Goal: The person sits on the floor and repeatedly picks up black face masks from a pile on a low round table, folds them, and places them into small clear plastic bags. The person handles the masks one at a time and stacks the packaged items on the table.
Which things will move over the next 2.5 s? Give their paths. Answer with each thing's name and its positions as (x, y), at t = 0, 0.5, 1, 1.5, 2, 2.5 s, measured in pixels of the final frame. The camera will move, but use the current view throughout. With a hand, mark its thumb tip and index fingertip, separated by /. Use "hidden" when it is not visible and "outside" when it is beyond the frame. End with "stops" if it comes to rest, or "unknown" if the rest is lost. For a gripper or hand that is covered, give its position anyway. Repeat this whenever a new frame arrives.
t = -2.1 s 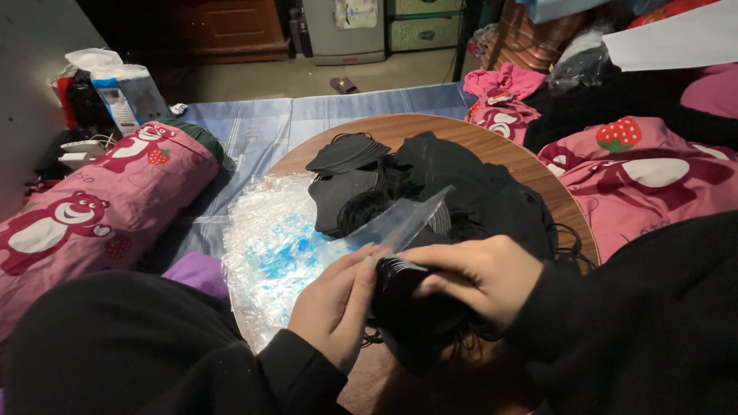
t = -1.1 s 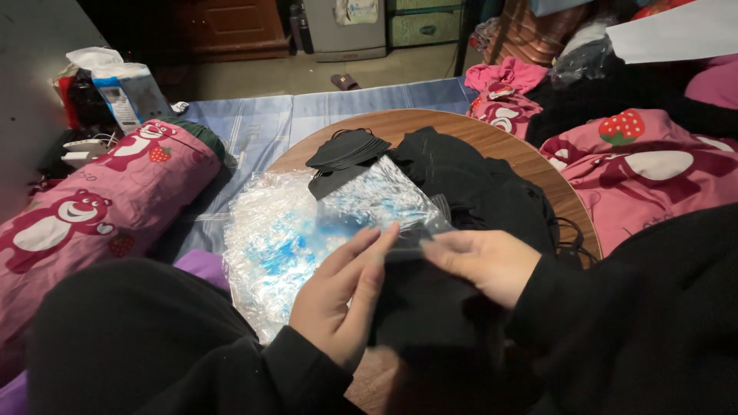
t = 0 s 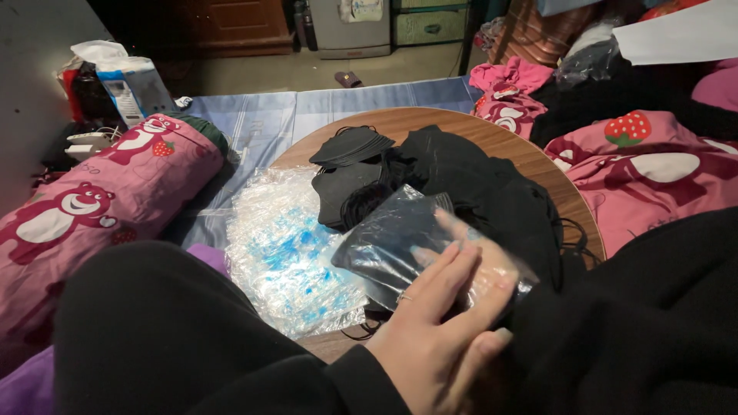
clear plastic bag: (421, 256) (439, 294) (450, 280) (389, 198) (413, 198) (445, 235)
stack of black face masks: (404, 251) (416, 300) (421, 286) (383, 216) (411, 213) (449, 264)
left hand: (495, 342)/(508, 287) (360, 263)/(346, 256) (391, 266)/(390, 284) (325, 225)/(357, 208) (376, 242)/(413, 234) (388, 260)/(412, 283)
right hand: (439, 251)/(430, 215) (435, 289)/(414, 255) (441, 271)/(422, 235) (495, 189)/(455, 215) (536, 172)/(461, 187) (493, 188)/(468, 195)

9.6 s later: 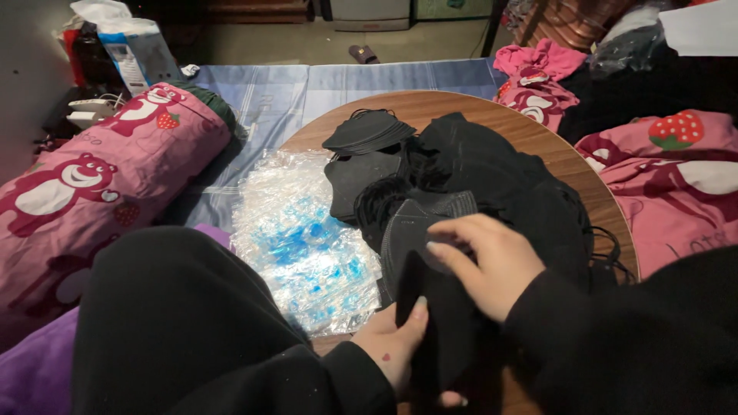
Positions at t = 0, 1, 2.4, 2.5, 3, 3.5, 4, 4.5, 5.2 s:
bunch of black face masks: (444, 323) (449, 332) (438, 293) (438, 294) (428, 293) (427, 294) (428, 300) (457, 285) (453, 306)
left hand: (421, 307)/(436, 320) (432, 323)/(441, 336) (429, 272)/(445, 305) (429, 272)/(446, 307) (401, 264)/(410, 295) (402, 272)/(410, 298) (405, 273)/(414, 303) (405, 257)/(414, 286) (435, 274)/(442, 300)
right hand: (439, 255)/(436, 236) (434, 268)/(429, 216) (452, 263)/(438, 246) (452, 264)/(437, 247) (441, 248)/(431, 234) (433, 254)/(431, 212) (444, 223)/(454, 208) (485, 254)/(480, 227) (466, 271)/(445, 244)

